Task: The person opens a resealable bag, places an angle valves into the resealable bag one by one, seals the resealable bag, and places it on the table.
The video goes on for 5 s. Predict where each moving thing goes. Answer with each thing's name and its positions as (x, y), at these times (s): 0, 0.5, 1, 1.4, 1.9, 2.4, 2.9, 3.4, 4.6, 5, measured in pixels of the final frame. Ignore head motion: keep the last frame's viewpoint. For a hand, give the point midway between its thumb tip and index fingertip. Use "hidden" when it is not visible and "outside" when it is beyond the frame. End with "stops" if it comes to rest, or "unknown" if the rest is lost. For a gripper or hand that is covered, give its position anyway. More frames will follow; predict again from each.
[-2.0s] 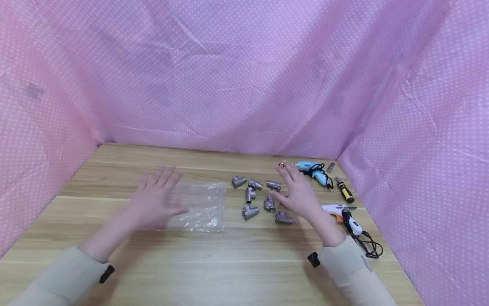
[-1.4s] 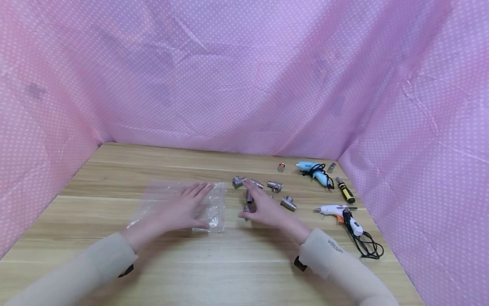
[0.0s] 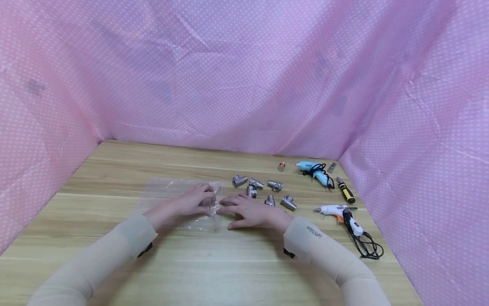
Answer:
clear resealable plastic bag: (184, 204) (185, 206) (184, 204) (186, 199) (186, 199) (187, 191) (187, 198) (189, 199) stops
silver angle valve: (249, 211) (249, 211) (249, 211) (249, 211) (249, 211) (249, 211) (249, 211) (249, 211) (239, 198) (223, 200)
left hand: (211, 212) (204, 204) (207, 196) (207, 194) (209, 195) (199, 187) (205, 198) (206, 194) (213, 191) (215, 192)
right hand: (220, 221) (222, 219) (223, 216) (224, 212) (223, 208) (226, 212) (228, 212) (237, 208) (233, 199) (219, 200)

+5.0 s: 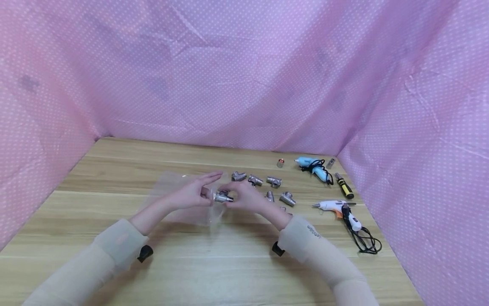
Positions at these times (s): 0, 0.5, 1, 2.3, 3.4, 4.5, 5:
clear resealable plastic bag: (189, 200) (193, 199) (196, 196) (198, 194) (197, 193) stops
silver angle valve: (222, 197) (217, 203) (213, 199) (210, 198) stops
silver angle valve: (283, 210) (283, 210) (283, 210) (283, 215) (261, 192) (219, 189) (215, 194)
left hand: (214, 189) (207, 187) (212, 185) (206, 184) (206, 184) (209, 183) (205, 181)
right hand: (218, 198) (220, 196) (231, 192) (282, 215) (258, 191) (215, 190) (222, 184)

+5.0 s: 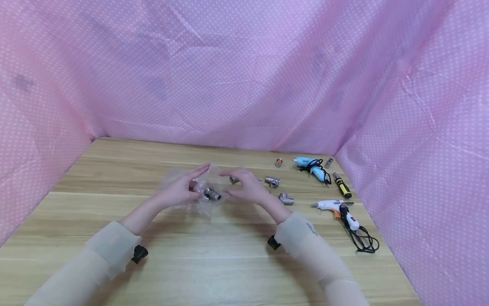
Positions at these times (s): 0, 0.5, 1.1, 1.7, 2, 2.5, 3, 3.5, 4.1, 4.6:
silver angle valve: (235, 178) (235, 178) (236, 176) (235, 175) (237, 170) (241, 168) (236, 173) (222, 183) (209, 193) (210, 195)
right hand: (220, 184) (237, 176) (231, 177) (231, 175) (233, 171) (235, 169) (230, 174) (217, 185) (207, 196) (220, 189)

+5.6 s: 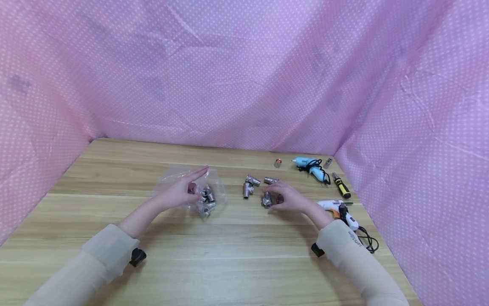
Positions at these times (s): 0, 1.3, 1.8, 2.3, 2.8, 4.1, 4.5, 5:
silver angle valve: (267, 200) (257, 193) (233, 187) (207, 195) (206, 204) hidden hidden hidden
right hand: (264, 202) (255, 195) (230, 190) (204, 196) (207, 194) (243, 194) stops

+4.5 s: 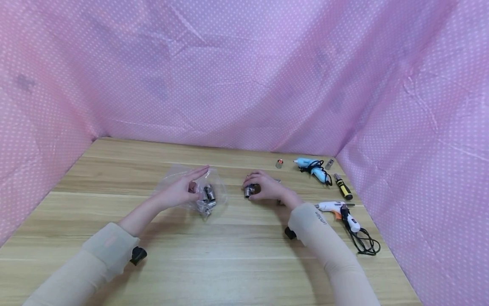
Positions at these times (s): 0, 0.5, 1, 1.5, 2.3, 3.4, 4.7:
silver angle valve: (249, 190) (249, 188) (244, 183) (225, 186) (210, 186) stops
right hand: (244, 193) (244, 191) (239, 185) (221, 189) (205, 187) (248, 181) (246, 180)

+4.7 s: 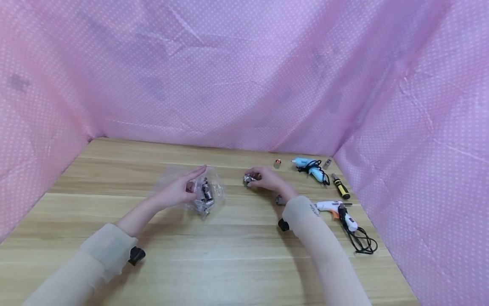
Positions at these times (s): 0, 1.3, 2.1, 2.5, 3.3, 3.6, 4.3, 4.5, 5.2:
silver angle valve: (249, 179) (222, 186) (206, 187) (202, 186) (203, 187) hidden hidden hidden hidden
silver angle valve: (281, 201) (281, 201) (281, 201) (281, 201) (281, 201) (281, 201) (285, 200) (284, 199) (272, 191)
right hand: (244, 180) (216, 189) (198, 190) (204, 188) (251, 184) (268, 194) (279, 202) (278, 201) (267, 193)

